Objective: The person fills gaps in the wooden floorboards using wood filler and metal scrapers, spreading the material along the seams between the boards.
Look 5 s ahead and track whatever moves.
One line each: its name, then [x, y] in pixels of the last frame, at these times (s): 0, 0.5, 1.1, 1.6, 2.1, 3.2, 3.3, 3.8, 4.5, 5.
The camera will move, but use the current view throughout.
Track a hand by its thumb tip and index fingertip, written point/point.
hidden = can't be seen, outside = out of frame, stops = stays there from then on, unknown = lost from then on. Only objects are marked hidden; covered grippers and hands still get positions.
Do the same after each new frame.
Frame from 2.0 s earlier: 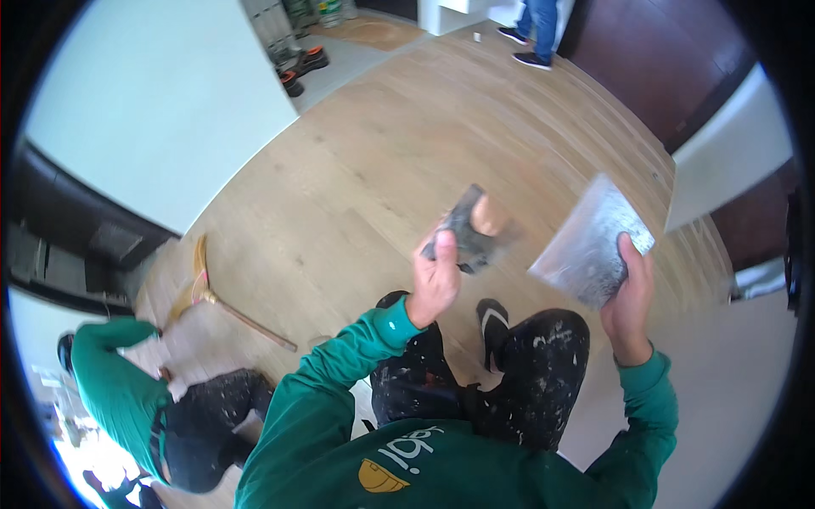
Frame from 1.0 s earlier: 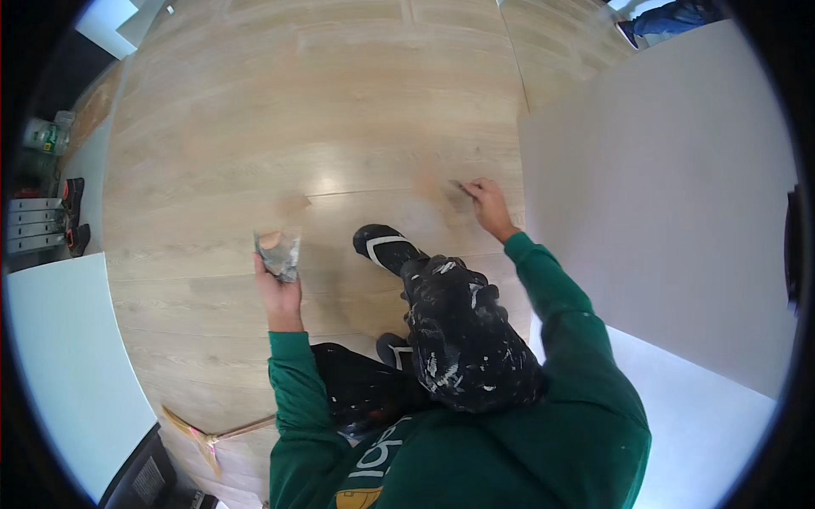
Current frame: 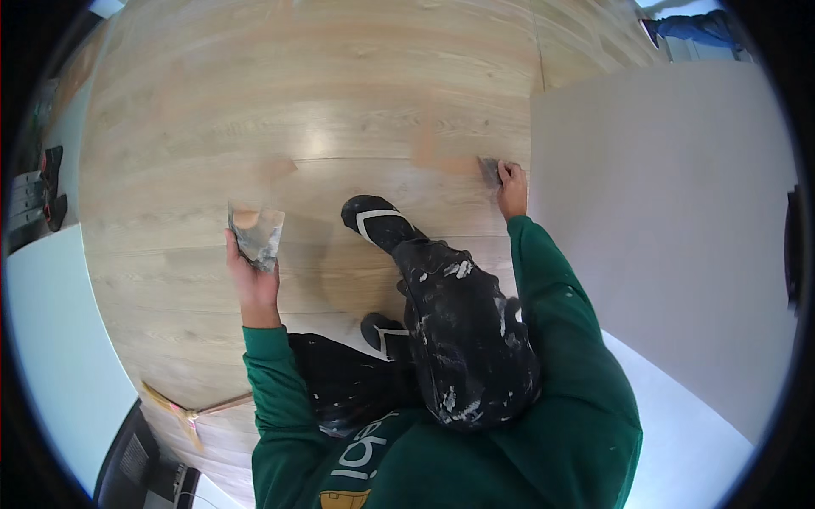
metal scraper with a lump of tan filler: [257, 237] [316, 217] [270, 207] [290, 232] [289, 204] [312, 220] [315, 212] [310, 224] [279, 225] [269, 225]
plain gray metal scraper: [492, 172] [450, 161] [376, 97] [346, 173] [518, 182] [502, 187] [490, 168] [346, 141] [338, 231] [538, 192]
left hand: [232, 226]/[245, 208] [266, 196]/[296, 182] [240, 226]/[262, 193] [303, 255]/[284, 206] [244, 205]/[263, 181] [267, 200]/[297, 182] [272, 195]/[303, 178] [256, 200]/[293, 175] [286, 226]/[269, 200] [228, 225]/[246, 203]
right hand: [505, 186]/[502, 168] [464, 186]/[445, 164] [386, 102]/[362, 89] [368, 145]/[349, 152] [531, 193]/[525, 173] [520, 199]/[513, 180] [503, 185]/[494, 165] [378, 147]/[334, 148] [350, 185]/[329, 195] [543, 186]/[540, 186]

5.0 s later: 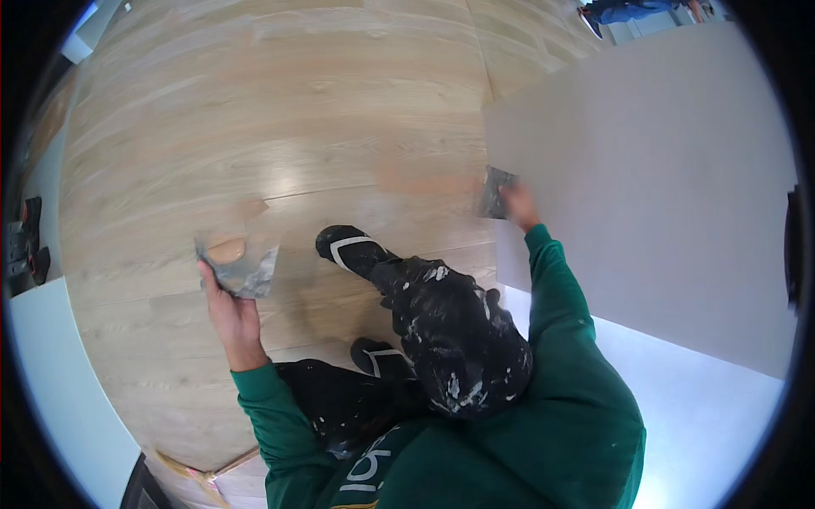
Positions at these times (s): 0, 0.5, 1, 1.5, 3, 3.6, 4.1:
plain gray metal scraper: [497, 193] [497, 179] [474, 185] [491, 179] [486, 193] [487, 184] [491, 188]
right hand: [501, 187]/[498, 187] [497, 176]/[503, 177] [479, 181]/[482, 181] [490, 174]/[495, 185] [481, 186]/[488, 190] stops

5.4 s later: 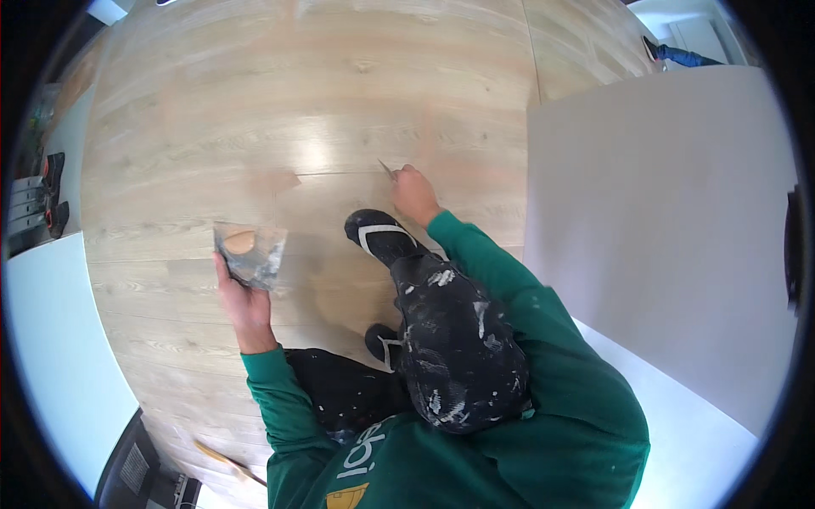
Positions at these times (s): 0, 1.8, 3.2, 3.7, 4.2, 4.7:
metal scraper with a lump of tan filler: [251, 255] [204, 469] [230, 342] [218, 350] [219, 340] [219, 341]
plain gray metal scraper: [387, 171] outside [307, 145] [311, 201] [358, 176] [398, 188]
left hand: [214, 255]/[232, 235] [172, 465]/[176, 446] [213, 364]/[211, 341] [207, 365]/[206, 347] [208, 357]/[208, 338] [205, 355]/[206, 336]
right hand: [395, 184]/[391, 180] outside [318, 155]/[310, 144] [329, 196]/[316, 182] [375, 188]/[361, 171] [413, 197]/[401, 178]

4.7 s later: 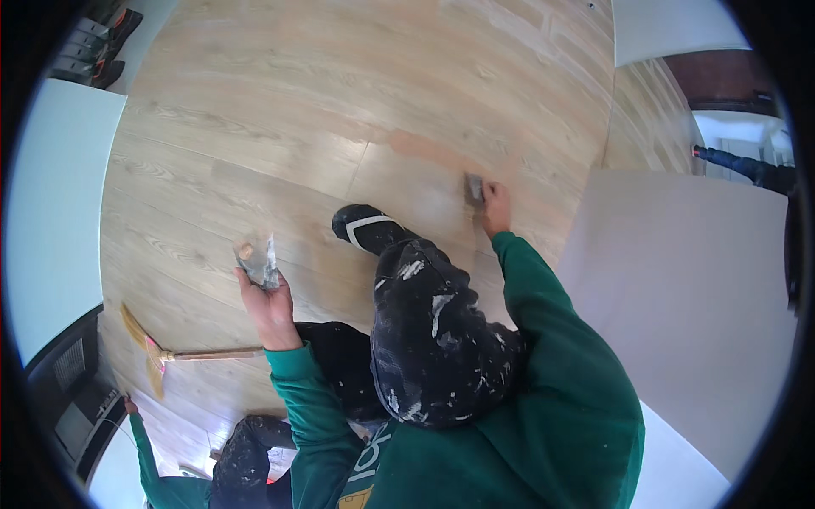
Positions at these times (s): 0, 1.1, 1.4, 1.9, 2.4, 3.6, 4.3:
metal scraper with a lump of tan filler: [257, 260] [196, 281] [209, 254] [272, 247] [255, 247] [261, 250] [261, 254]
plain gray metal scraper: [475, 190] [329, 151] [304, 263] [400, 137] [388, 117] [459, 153] [425, 132]
left hand: [235, 268]/[245, 248] [183, 309]/[188, 260] [252, 293]/[212, 258] [239, 261]/[249, 237] [227, 265]/[238, 239] [232, 259]/[245, 236] [230, 266]/[243, 243]
right hand: [484, 202]/[481, 182] [353, 114]/[315, 110] [299, 187]/[276, 213] [422, 130]/[396, 128] [401, 125]/[380, 126] [467, 166]/[448, 156] [432, 143]/[414, 139]

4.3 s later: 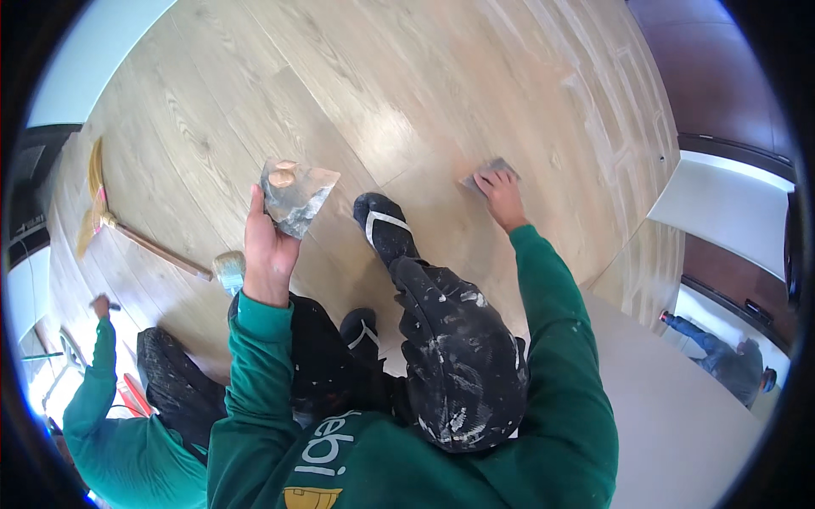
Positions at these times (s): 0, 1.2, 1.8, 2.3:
metal scraper with a lump of tan filler: [295, 195] [304, 187] [335, 210] [242, 215]
plain gray metal scraper: [489, 177] [488, 287] [445, 260] [447, 187]
left hand: [256, 187]/[282, 171] [268, 164]/[300, 154] [331, 131]/[375, 141] [187, 187]/[226, 160]
right hand: [487, 190]/[476, 175] [489, 292]/[489, 274] [468, 268]/[475, 243] [437, 189]/[443, 189]

